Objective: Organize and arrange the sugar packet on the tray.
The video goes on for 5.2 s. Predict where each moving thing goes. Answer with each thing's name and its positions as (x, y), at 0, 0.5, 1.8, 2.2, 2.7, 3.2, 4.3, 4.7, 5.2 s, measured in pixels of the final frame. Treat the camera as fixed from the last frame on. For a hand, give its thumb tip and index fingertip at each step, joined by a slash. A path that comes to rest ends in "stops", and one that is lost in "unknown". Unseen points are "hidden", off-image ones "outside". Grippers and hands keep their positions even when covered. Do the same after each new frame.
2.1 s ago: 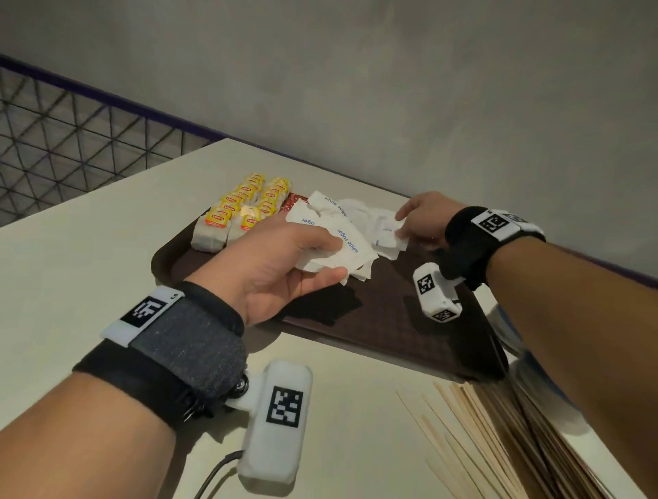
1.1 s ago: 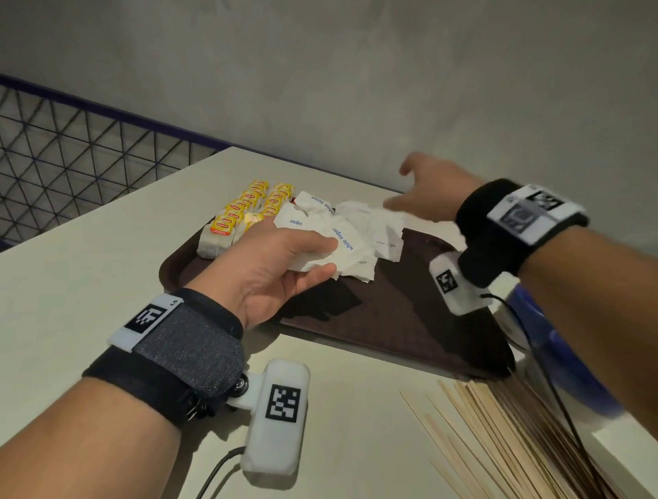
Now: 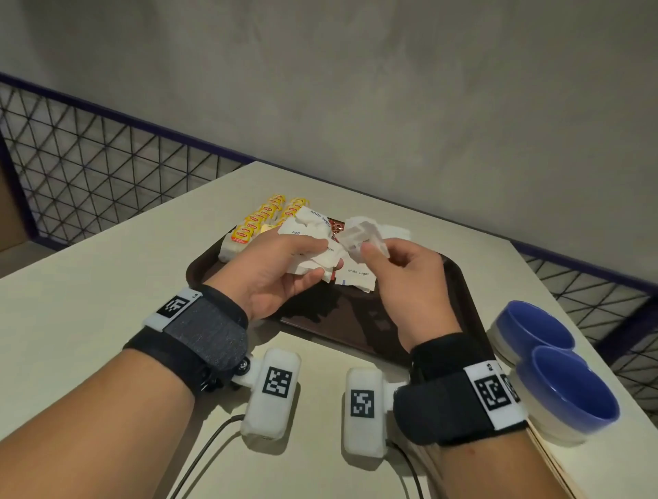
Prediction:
bunch of white sugar packets: (314, 239) (318, 243) (316, 245) (321, 243) (324, 244) (330, 250) (321, 246) stops
white sugar packet: (362, 239) (360, 249) (392, 263) (392, 262) (388, 268) hidden hidden hidden hidden
left hand: (327, 243)/(328, 233) (344, 249)/(342, 236) (320, 249)/(321, 231) (329, 249)/(327, 229) (333, 244)/(328, 231) (343, 249)/(341, 228) (356, 235)/(349, 230) (334, 214)/(333, 223) (340, 220)/(336, 227)
right hand: (366, 243)/(356, 250) (359, 261)/(359, 255) (391, 270)/(403, 266) (397, 282)/(405, 248) (383, 239)/(372, 217) (342, 230)/(352, 243) (338, 272)/(336, 254) (340, 236)/(338, 234) (350, 225)/(358, 249)

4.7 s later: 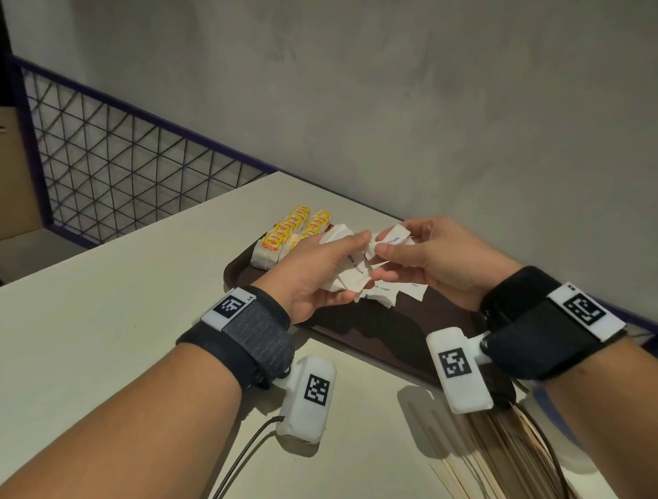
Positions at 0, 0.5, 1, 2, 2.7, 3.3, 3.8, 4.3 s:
bunch of white sugar packets: (347, 261) (351, 262) (351, 270) (347, 264) (341, 258) (347, 262) (355, 260) (361, 268)
white sugar packet: (391, 241) (388, 250) (395, 242) (380, 273) (420, 285) (412, 287) (412, 287) hidden
left hand: (371, 231)/(366, 239) (377, 237)/(370, 243) (355, 211)/(375, 248) (378, 250)/(367, 249) (344, 261)/(344, 249) (349, 266)/(350, 255) (354, 268)/(358, 254) (383, 283)/(384, 267)
right hand: (376, 252)/(372, 250) (385, 242)/(389, 265) (392, 255)/(395, 246) (386, 257)/(388, 269) (437, 279)/(433, 279) (413, 300)/(421, 283) (414, 264)/(429, 267) (391, 287)/(396, 278)

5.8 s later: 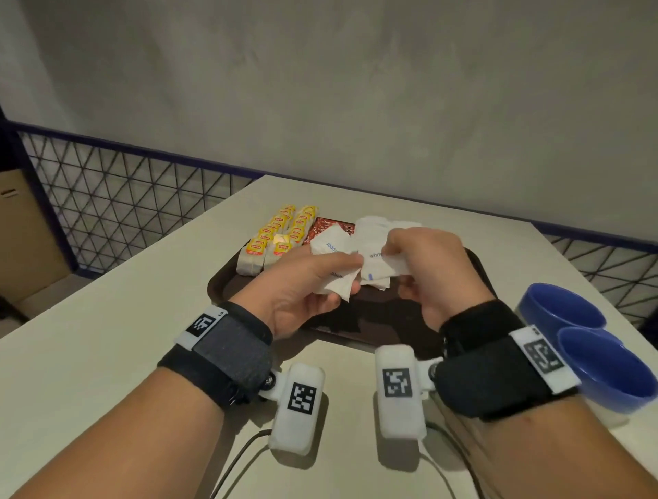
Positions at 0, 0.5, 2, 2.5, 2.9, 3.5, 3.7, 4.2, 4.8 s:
bunch of white sugar packets: (334, 252) (329, 262) (335, 255) (340, 259) (329, 271) (332, 248) (333, 246) (340, 256) (333, 276)
white sugar packet: (382, 259) (416, 264) hidden hidden hidden hidden hidden hidden hidden
white sugar packet: hidden hidden (373, 269) (370, 261) (369, 259) (414, 262) (411, 269) (408, 275) hidden
left hand: (361, 260)/(359, 256) (336, 274)/(343, 250) (340, 239)/(345, 243) (342, 242)/(347, 245) (357, 248)/(353, 247) (337, 239)/(338, 240) (336, 238)/(337, 239) (341, 245)/(346, 247) (357, 253)/(355, 256)
right hand: (388, 250)/(391, 250) (425, 271)/(426, 260) (378, 269)/(368, 255) (375, 262)/(367, 273) (381, 262)/(374, 268) (430, 268)/(431, 270) (424, 281)/(429, 280) (409, 249)/(422, 254) (372, 272)/(370, 265)

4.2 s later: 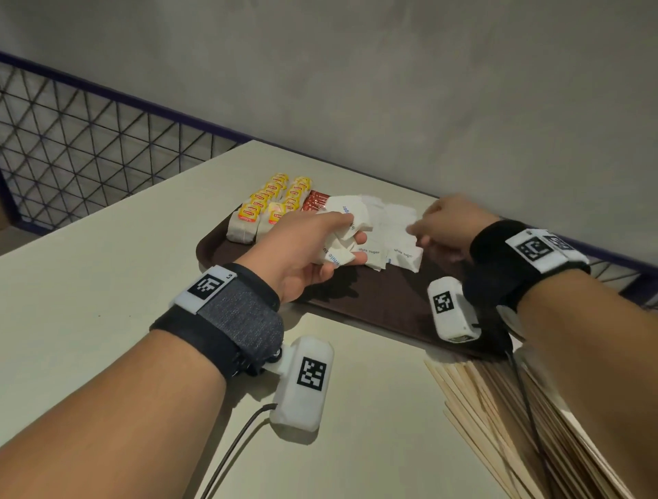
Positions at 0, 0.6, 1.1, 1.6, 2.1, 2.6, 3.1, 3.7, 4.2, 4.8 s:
bunch of white sugar packets: (344, 228) (337, 248) (335, 241) (338, 242) (342, 234) (341, 234) (341, 230) (333, 239) (341, 236) (352, 238)
white sugar packet: hidden (374, 235) (385, 234) (396, 247) (399, 252) (377, 233) (390, 241) (413, 257) (405, 258) (408, 262)
left hand: (349, 217)/(351, 220) (366, 227)/(360, 231) (335, 225)/(347, 216) (368, 208)/(363, 216) (378, 238)/(369, 226) (374, 229)/(378, 230) (374, 242)/(369, 235) (333, 214)/(334, 218) (333, 244)/(338, 225) (357, 246)/(356, 221)
right hand: (410, 230)/(421, 237) (381, 248)/(377, 241) (393, 250)/(389, 225) (409, 231)/(393, 240) (415, 220)/(388, 235) (374, 240)/(383, 237) (398, 244)/(396, 246) (430, 269)/(429, 267) (410, 274)/(417, 268) (372, 219)/(374, 225)

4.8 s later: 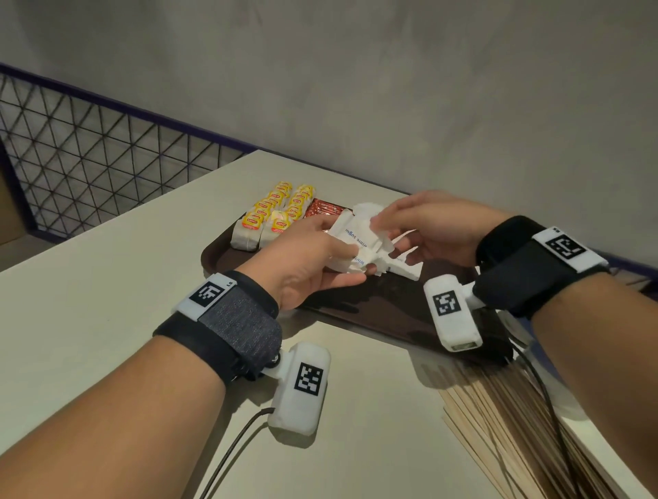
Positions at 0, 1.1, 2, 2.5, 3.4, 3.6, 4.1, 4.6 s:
bunch of white sugar packets: (352, 245) (341, 239) (341, 240) (344, 240) (351, 243) (356, 247) (360, 259) (357, 260)
white sugar packet: (365, 233) (368, 235) (402, 267) (404, 268) (397, 270) stops
white sugar packet: hidden hidden hidden hidden (375, 207) (365, 212) (372, 231) (373, 237)
left hand: (356, 253)/(355, 228) (359, 231)/(358, 202) (332, 241)/(331, 223) (336, 247)/(335, 223) (337, 238)/(353, 219) (349, 198)/(365, 216) (364, 222)/(370, 231) (365, 224)/(361, 231)
right hand: (370, 227)/(373, 233) (373, 239)/(380, 232) (410, 275)/(418, 265) (405, 266)/(419, 254) (367, 214)/(372, 208) (365, 225)/(361, 219) (366, 237)/(363, 235) (388, 234)/(391, 242)

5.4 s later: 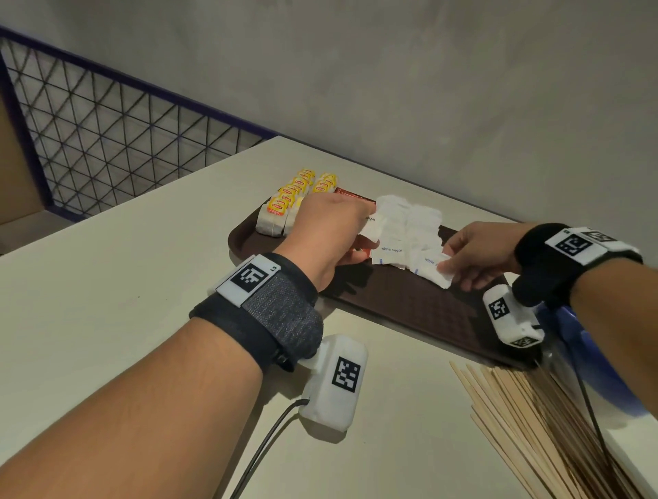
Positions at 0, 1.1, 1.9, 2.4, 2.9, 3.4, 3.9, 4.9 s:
white sugar packet: (434, 266) (421, 263) (431, 266) (431, 266) (431, 266) (431, 266) (431, 266) hidden
white sugar packet: (372, 227) (371, 228) (368, 224) (369, 225) (401, 209) (406, 215) (443, 248) (431, 269)
left hand: (373, 206)/(374, 206) (373, 208)/(373, 207) (366, 206)/(370, 206) (354, 231)/(366, 216) (381, 203)/(391, 214) (396, 210)/(392, 209) (383, 208)/(383, 208) (377, 204)/(378, 207)
right hand: (441, 274)/(445, 271) (424, 274)/(425, 267) (378, 260)/(381, 240) (391, 229)/(396, 216) (402, 211)/(402, 210) (417, 236)/(413, 229) (454, 256)/(456, 248) (427, 283)/(443, 275)

